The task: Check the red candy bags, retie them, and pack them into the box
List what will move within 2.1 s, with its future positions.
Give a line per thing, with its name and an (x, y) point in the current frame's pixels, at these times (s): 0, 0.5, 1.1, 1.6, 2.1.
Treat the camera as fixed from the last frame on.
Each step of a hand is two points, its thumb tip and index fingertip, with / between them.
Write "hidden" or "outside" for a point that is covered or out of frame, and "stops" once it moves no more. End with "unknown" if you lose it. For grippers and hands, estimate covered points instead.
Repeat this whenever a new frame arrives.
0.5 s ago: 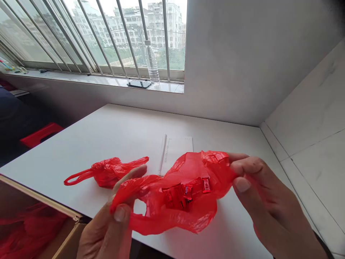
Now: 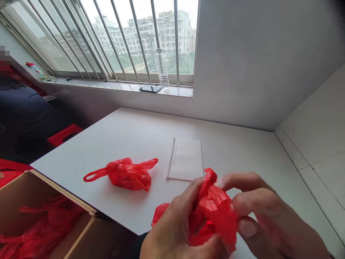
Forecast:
red plastic candy bag: (208, 216) (205, 216) (196, 214) (193, 221) (193, 229)
right hand: (238, 215)/(230, 221) (211, 211)/(208, 207) (211, 199)/(206, 196) (198, 225)/(194, 208) (192, 199)/(186, 205)

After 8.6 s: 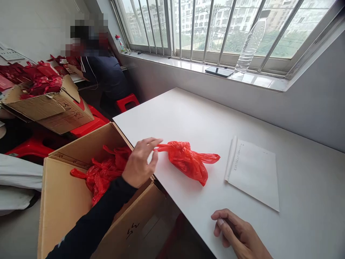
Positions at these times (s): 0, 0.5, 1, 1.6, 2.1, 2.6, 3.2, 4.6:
red plastic candy bag: (187, 161) (191, 186) (192, 221) (195, 202) (160, 204) (113, 221) (155, 209) (216, 201)
left hand: (155, 151)/(159, 142) (177, 178)/(186, 175) (172, 214)/(178, 210) (167, 199)/(169, 189) (140, 215)/(149, 191) (102, 231)/(90, 205) (95, 214)/(109, 197) (207, 191)/(209, 192)
right hand: (219, 217)/(212, 223) (220, 207)/(221, 181) (219, 219)/(210, 211) (222, 203)/(214, 195) (165, 244)/(152, 250) outside/(110, 247) (176, 209)/(161, 205) (241, 204)/(237, 205)

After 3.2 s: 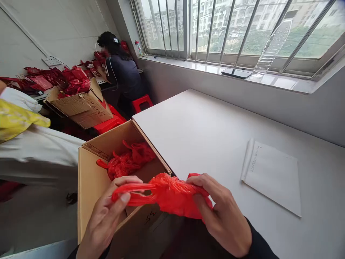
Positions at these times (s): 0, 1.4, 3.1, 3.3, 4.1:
red plastic candy bag: (175, 196) (232, 196) (247, 209) (251, 215) (262, 212)
left hand: (130, 191)/(138, 179) (226, 184)/(228, 185) (212, 199)/(203, 186) (219, 190)/(217, 193) (233, 193)/(226, 188)
right hand: (198, 194)/(186, 190) (261, 198)/(257, 199) outside/(332, 244) (337, 236)/(334, 254) outside/(326, 230)

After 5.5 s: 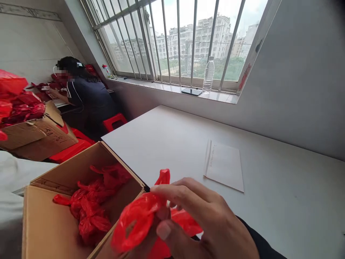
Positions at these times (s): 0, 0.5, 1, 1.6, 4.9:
red plastic candy bag: (159, 223) (140, 227) (140, 233) (149, 234) hidden
bunch of tied red candy bags: hidden (177, 143) (177, 143) (177, 143) (177, 134)
right hand: (159, 229)/(152, 189) outside (149, 228)/(149, 201) (167, 244)/(150, 216) (192, 133)/(195, 126)

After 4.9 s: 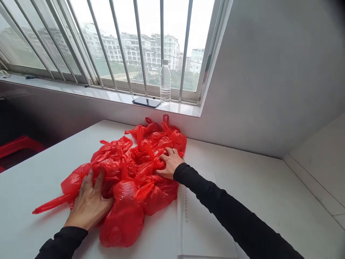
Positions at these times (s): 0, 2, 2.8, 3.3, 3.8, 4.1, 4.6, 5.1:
bunch of tied red candy bags: (132, 176) (229, 166) (253, 178) stops
smaller bunch of tied red candy bags: hidden hidden (154, 150) (158, 143) (195, 129) (232, 139) (238, 155) (238, 155)
white paper notebook: (201, 227) (201, 227) (201, 227) (201, 227) (201, 227) (201, 227) (202, 244) (196, 236)
left hand: (115, 189)/(101, 168) (214, 141)/(205, 133) (109, 155)/(86, 146) unknown
right hand: (155, 173)/(160, 157) (208, 214)/(207, 202) (188, 175)/(189, 155) (171, 157)/(171, 145) (213, 123)/(216, 118) (272, 129)/(274, 122) (302, 226)/(297, 202) outside

